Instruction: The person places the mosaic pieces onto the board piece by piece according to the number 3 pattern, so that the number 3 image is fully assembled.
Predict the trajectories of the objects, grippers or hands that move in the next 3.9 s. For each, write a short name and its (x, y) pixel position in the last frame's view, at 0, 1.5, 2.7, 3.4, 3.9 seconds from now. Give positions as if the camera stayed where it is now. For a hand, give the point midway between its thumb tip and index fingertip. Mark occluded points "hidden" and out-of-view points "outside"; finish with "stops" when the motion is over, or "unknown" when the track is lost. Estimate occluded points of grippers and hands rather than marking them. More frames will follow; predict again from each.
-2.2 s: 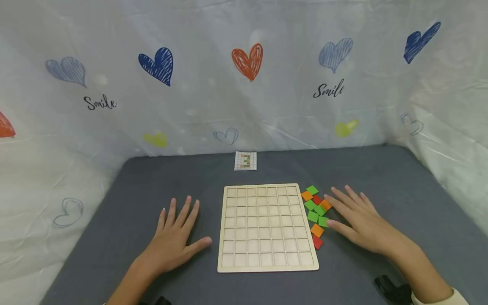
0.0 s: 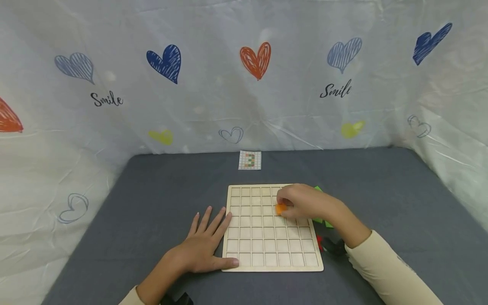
orange square tile: (281, 208) (256, 200) stops
right hand: (282, 211) (255, 203) (296, 195) (318, 192) (313, 190)

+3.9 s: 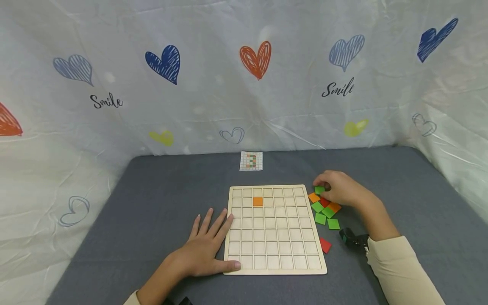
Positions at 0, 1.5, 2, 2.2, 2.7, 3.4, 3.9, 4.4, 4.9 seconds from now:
green square tile: (319, 190) (284, 199) (279, 200) (275, 201) (270, 200) stops
right hand: (316, 191) (280, 201) (274, 200) (270, 199) (266, 199) (267, 205) (268, 205) (272, 208) (271, 208)

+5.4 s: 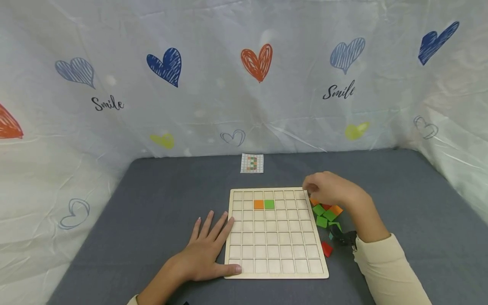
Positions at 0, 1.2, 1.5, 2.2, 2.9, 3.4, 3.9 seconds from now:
red quarter-circle tile: (326, 207) (330, 200) (326, 192) (315, 191) (293, 201) (283, 204) (279, 204)
right hand: (305, 193) (325, 196) (324, 198) (311, 196) (288, 206) (282, 207) (276, 207)

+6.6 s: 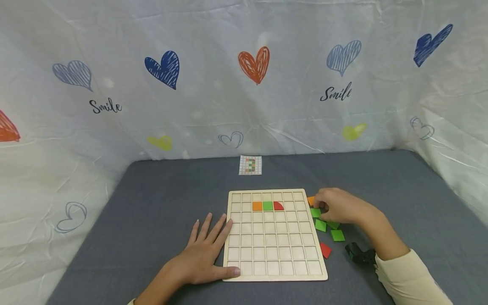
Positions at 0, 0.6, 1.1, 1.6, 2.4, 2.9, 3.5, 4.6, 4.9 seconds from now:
green square tile: (316, 213) (311, 213) (302, 216) (294, 214) (282, 216) stops
orange square tile: (311, 201) (311, 201) (311, 201) (311, 201) (311, 201) (311, 201) (311, 201) (314, 207) (306, 215)
right hand: (317, 215) (313, 214) (305, 218) (300, 216) (290, 216) (286, 216) (314, 204) (314, 211) (306, 217)

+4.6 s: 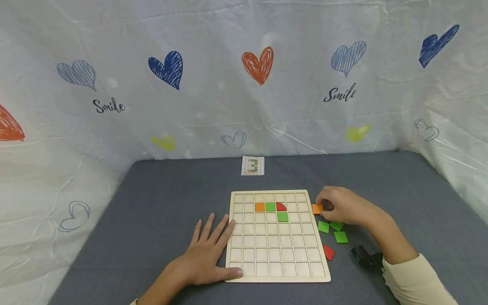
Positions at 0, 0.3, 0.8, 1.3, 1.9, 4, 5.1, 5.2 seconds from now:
orange square tile: (317, 208) (309, 216) (295, 223) (286, 228) stops
green square tile: (324, 227) (324, 227) hidden hidden hidden (315, 226) (281, 228) (279, 228)
right hand: (317, 212) (309, 218) (297, 226) (291, 229) (291, 229) (315, 229) (287, 228) (285, 228)

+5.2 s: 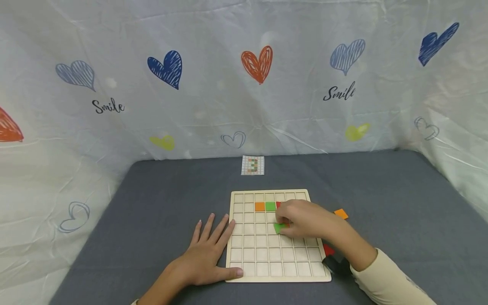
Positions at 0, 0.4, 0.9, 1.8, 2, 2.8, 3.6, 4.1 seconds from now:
green square tile: hidden hidden hidden (337, 228) (337, 229) (323, 234) (304, 239) (291, 241)
right hand: (285, 228) (275, 229) (283, 227) (331, 231) (331, 231) (321, 239) (301, 243) (288, 244)

